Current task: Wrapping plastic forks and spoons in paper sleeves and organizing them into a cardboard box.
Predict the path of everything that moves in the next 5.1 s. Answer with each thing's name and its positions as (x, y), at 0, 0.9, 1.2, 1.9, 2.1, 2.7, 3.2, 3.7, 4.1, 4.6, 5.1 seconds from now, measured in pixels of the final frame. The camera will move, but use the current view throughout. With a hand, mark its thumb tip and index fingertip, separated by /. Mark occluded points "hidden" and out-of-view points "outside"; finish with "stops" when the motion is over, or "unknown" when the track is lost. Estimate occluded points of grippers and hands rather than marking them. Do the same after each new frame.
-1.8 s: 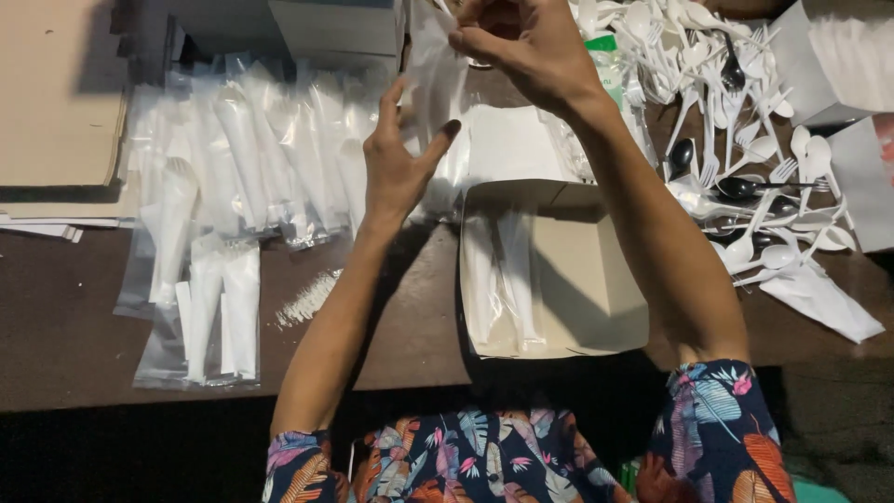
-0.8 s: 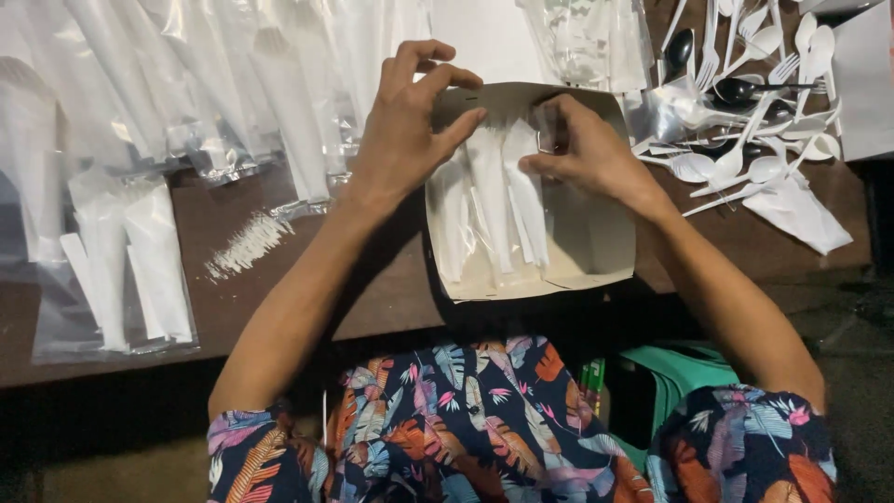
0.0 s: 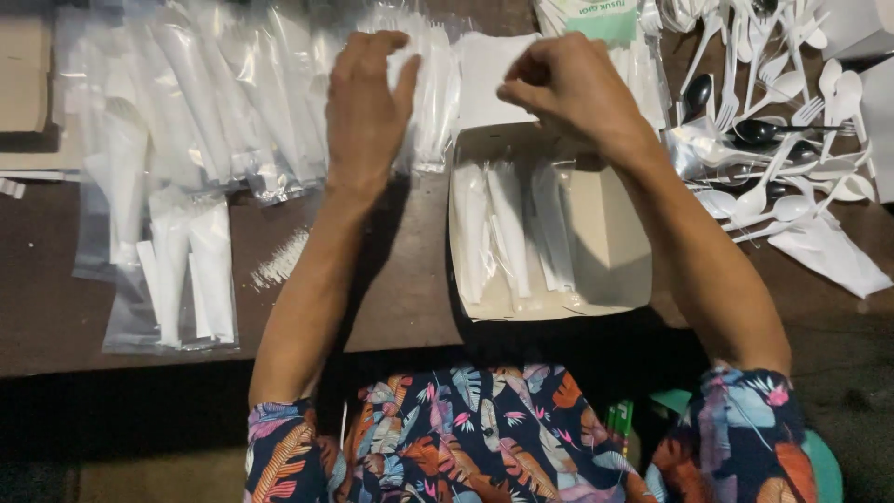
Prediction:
wrapped cutlery packet: hidden (418, 82) (591, 169) (573, 226) (566, 231) stops
wrapped cutlery packet: (357, 166) (357, 166) (357, 166) (357, 166) (345, 172) (320, 184) (392, 136) (620, 214) (606, 226) (600, 230) (600, 230)
left hand: (419, 69)/(408, 51) (429, 57)/(413, 47) (589, 167)/(567, 139) (579, 202)/(546, 157) (445, 156)/(409, 145) (328, 177)/(313, 173) (382, 116)/(364, 107) (616, 210)/(595, 156) (593, 246)/(588, 173) (576, 297)/(573, 234) (554, 282)/(551, 201)
right hand: (501, 97)/(508, 95) (452, 9)/(453, 6) (605, 115)/(609, 97) (590, 171)/(597, 152) (458, 110)/(465, 96) (349, 130)/(353, 113) (407, 67)/(409, 52) (623, 180)/(631, 148) (629, 188)/(625, 151) (597, 253)/(596, 213) (609, 247)/(605, 201)

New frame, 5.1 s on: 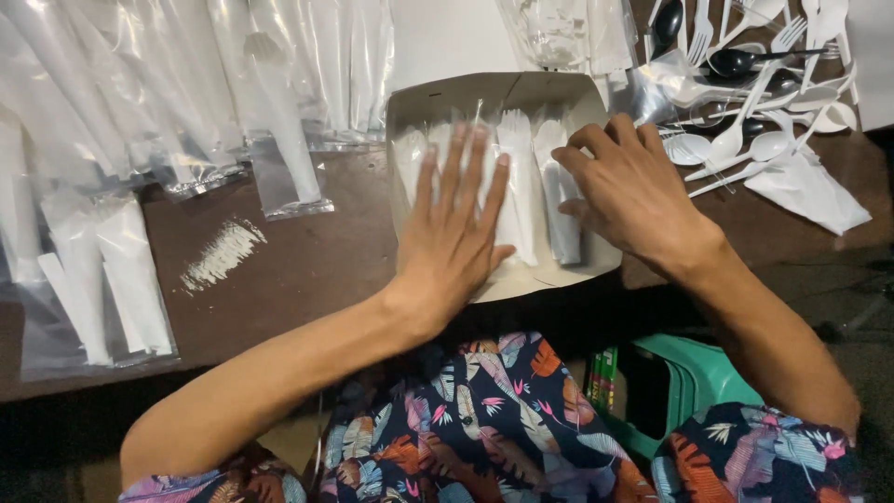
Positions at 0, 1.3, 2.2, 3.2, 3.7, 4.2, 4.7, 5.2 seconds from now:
wrapped cutlery packet: (282, 123) (277, 122) (257, 100) (507, 38) (511, 66) (423, 43) (416, 51) (441, 58)
left hand: (510, 256)/(501, 165) (304, 183)/(235, 163) (301, 153)/(289, 168) (423, 154)/(411, 155) (441, 186)/(431, 201) (425, 169)/(403, 105) (437, 174)/(423, 145) (421, 178)/(420, 158)
right hand: (570, 210)/(563, 159) (264, 65)/(276, 32) outside outside outside unknown

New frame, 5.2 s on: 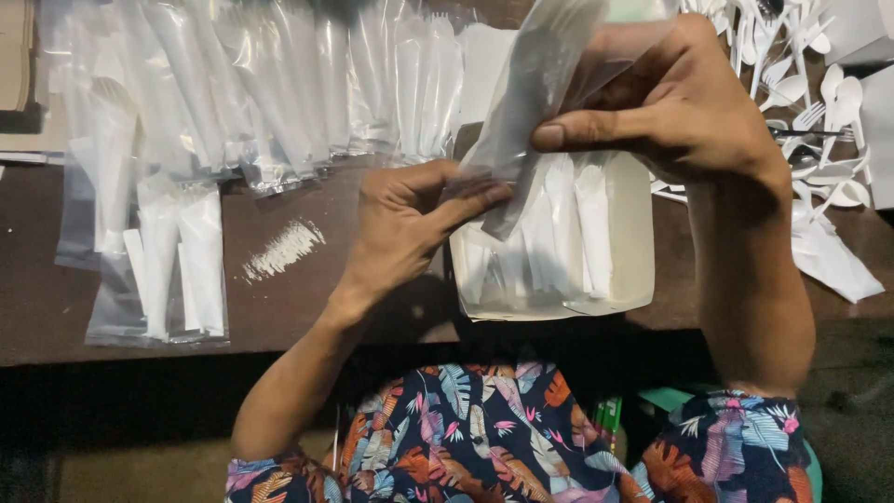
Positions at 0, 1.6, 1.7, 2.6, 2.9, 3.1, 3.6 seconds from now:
wrapped cutlery packet: (535, 105) (551, 100) (564, 101) (562, 107) (570, 84) (571, 82) (583, 51)
left hand: (498, 199)/(499, 183) (523, 177)/(527, 143) (538, 175)/(533, 151) (533, 179)/(531, 144) (543, 156)/(542, 113) (545, 154)/(546, 106) (555, 125)/(554, 85)
right hand: (551, 143)/(542, 107) outside (701, 16)/(705, 3) (724, 81)/(727, 68) unknown

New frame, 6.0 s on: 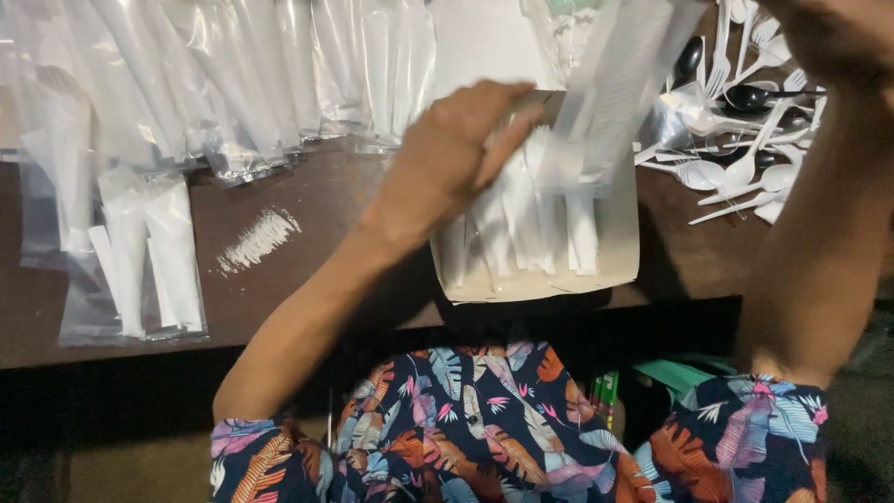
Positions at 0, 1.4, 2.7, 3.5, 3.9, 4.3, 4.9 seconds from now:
open cardboard box: (534, 200) (534, 200) (537, 188) (527, 160) (525, 157) (518, 155) (529, 173)
wrapped cutlery packet: (615, 87) (587, 200) (578, 197) stops
left hand: (544, 134)/(542, 97) (546, 278)/(571, 212) (496, 174)/(495, 107) (432, 143)/(421, 68) (444, 140)/(429, 64) (445, 138)/(429, 65) (426, 104)/(399, 40)
right hand: (671, 24)/(660, 7) (595, 186)/(584, 148) (619, 150)/(634, 104) (673, 158)/(622, 102) (669, 147)/(620, 93) (656, 144)/(614, 90) (668, 144)/(634, 87)

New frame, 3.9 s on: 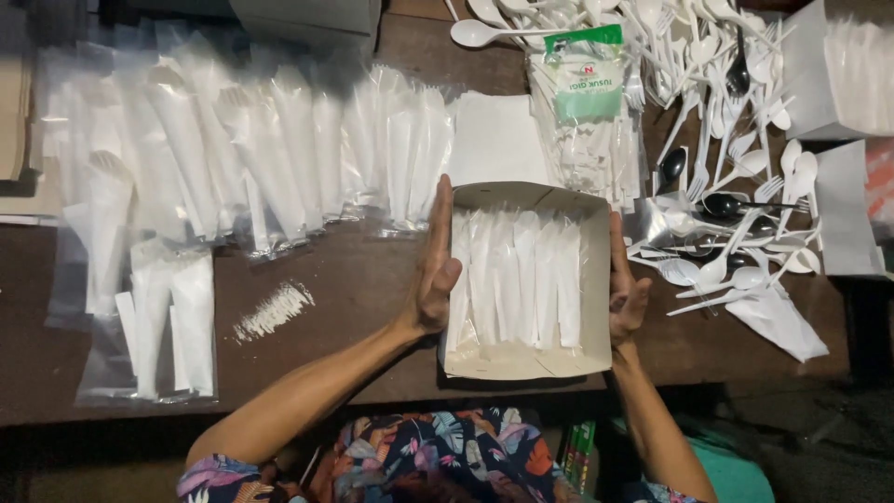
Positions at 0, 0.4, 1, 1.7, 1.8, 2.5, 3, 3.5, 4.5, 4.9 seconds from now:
wrapped cutlery packet: (401, 161) (401, 161) (401, 161) (401, 161) (401, 161) (416, 144) (545, 238) (579, 255) (533, 239) (533, 229)
left hand: (458, 259)/(448, 181) (460, 261)/(448, 182) (447, 238)/(425, 168) (379, 176)/(353, 170) (375, 185)/(356, 176) (426, 194)/(401, 155) (537, 312)/(548, 276) (553, 329)/(553, 296) (506, 288)/(507, 244) (507, 312)/(509, 279)
right hand: (651, 275)/(612, 209) (640, 273)/(607, 209) (651, 275)/(624, 213) (403, 101)/(411, 78) (402, 107)/(413, 94) (432, 73)/(455, 37) (582, 211)/(603, 177) (604, 234)/(629, 195) (553, 191)/(564, 166) (548, 177)/(559, 160)

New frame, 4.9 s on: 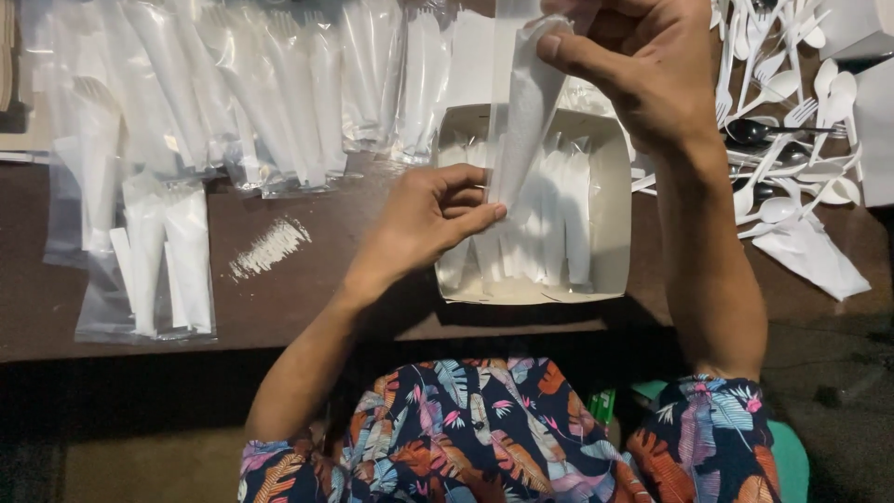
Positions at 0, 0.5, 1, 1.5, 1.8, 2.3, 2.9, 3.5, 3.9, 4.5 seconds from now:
wrapped cutlery packet: (528, 112) (539, 108) (535, 76) (522, 154) (532, 165) (513, 143) (472, 197) (465, 212) hidden hidden
left hand: (504, 215)/(507, 184) (511, 231)/(517, 222) (484, 163)/(478, 120) (485, 105)/(478, 84) (478, 105)/(477, 84) (442, 150)/(441, 89) (493, 192)/(465, 101) (456, 210)/(455, 147) (460, 217)/(473, 143) (458, 228)/(464, 151)
right hand: (541, 41)/(553, 18) (568, 18)/(587, 14) (645, 14)/(704, 25) (571, 215)/(559, 194) (572, 230)/(559, 208) (579, 192)/(568, 160) (499, 153)/(478, 107) (469, 179)/(467, 119) (463, 256)/(459, 157) (461, 270)/(452, 168)

